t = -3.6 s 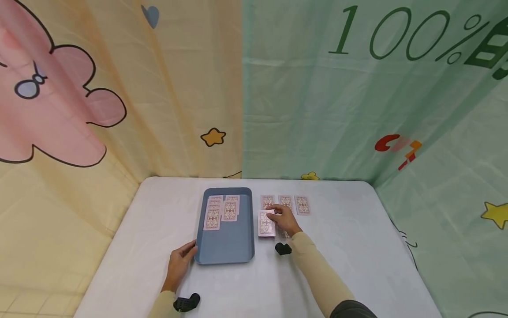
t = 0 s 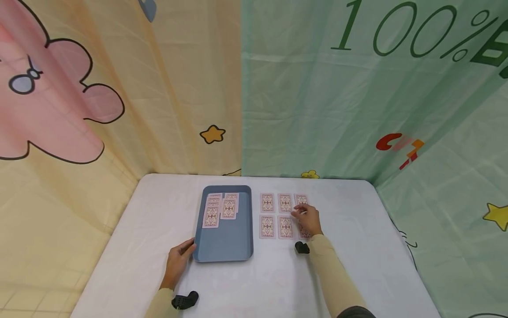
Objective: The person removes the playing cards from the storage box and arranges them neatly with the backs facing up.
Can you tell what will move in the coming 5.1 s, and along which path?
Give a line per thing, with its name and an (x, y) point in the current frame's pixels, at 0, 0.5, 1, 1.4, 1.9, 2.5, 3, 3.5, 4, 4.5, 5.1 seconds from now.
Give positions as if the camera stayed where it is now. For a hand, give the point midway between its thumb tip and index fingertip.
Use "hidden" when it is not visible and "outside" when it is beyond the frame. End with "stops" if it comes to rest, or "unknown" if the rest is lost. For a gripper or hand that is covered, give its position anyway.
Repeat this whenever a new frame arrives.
right hand: (292, 212) (266, 207) (243, 204) (233, 205) (222, 207) (213, 209) (208, 212) (207, 216) (207, 218) (205, 215) (207, 213)

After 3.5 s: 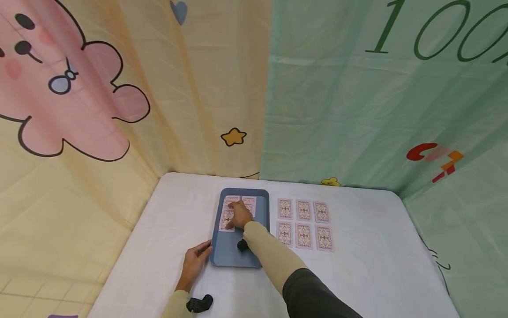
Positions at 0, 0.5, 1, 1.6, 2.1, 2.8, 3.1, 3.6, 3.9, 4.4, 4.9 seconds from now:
pink-backed playing card: (226, 221) (226, 223) (226, 225) (227, 225) (238, 228) (259, 230) (269, 232) (279, 238) (283, 245) (286, 260) (285, 265)
right hand: (224, 218) (224, 220) (222, 217) (225, 215) (235, 217) (256, 219) (265, 219) (276, 227) (279, 233) (283, 248) (283, 253)

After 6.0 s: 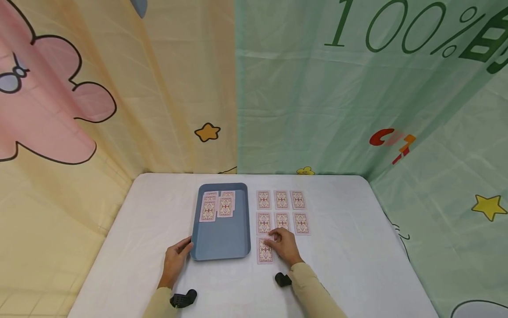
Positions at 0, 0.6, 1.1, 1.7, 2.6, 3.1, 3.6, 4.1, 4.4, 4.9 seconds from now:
right hand: (265, 241) (256, 232) (241, 217) (222, 211) (211, 205) (208, 206) (207, 206) (206, 206) (204, 208) (203, 211)

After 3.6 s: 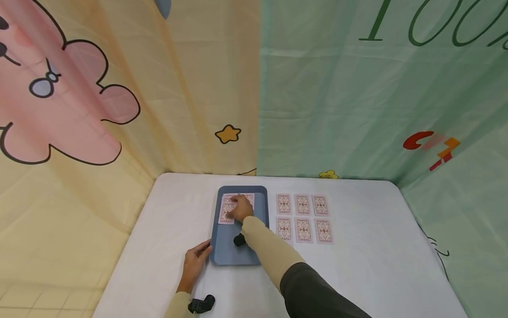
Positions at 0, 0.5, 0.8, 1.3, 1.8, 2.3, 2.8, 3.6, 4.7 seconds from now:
pink-backed playing card: (226, 214) (227, 214) (226, 216) (226, 219) (225, 221) (225, 221) (237, 224) (261, 232) (296, 247)
right hand: (226, 208) (225, 208) (223, 210) (221, 213) (222, 212) (222, 211) (234, 212) (257, 217) (294, 232)

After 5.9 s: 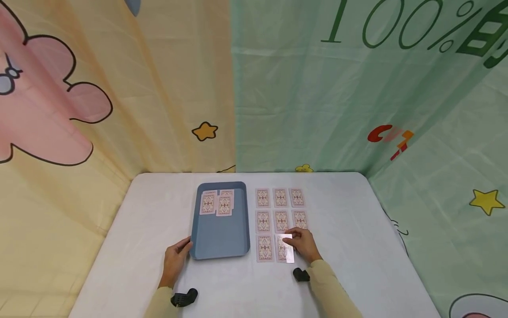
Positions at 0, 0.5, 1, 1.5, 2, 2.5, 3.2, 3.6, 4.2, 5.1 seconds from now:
right hand: (283, 239) (283, 239) (284, 237) (276, 233) (257, 223) (240, 217) (219, 210) (216, 207) (211, 203) (207, 199)

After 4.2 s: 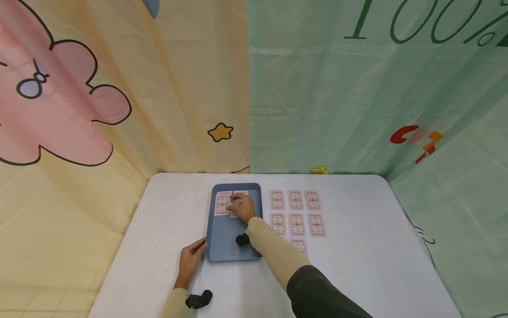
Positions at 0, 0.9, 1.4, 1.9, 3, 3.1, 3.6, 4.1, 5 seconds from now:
pink-backed playing card: (222, 205) (222, 205) (221, 205) (221, 209) (220, 212) (220, 213) (227, 214) (239, 219) (263, 227)
right hand: (225, 204) (221, 200) (220, 203) (219, 205) (218, 203) (218, 203) (224, 203) (236, 208) (258, 215)

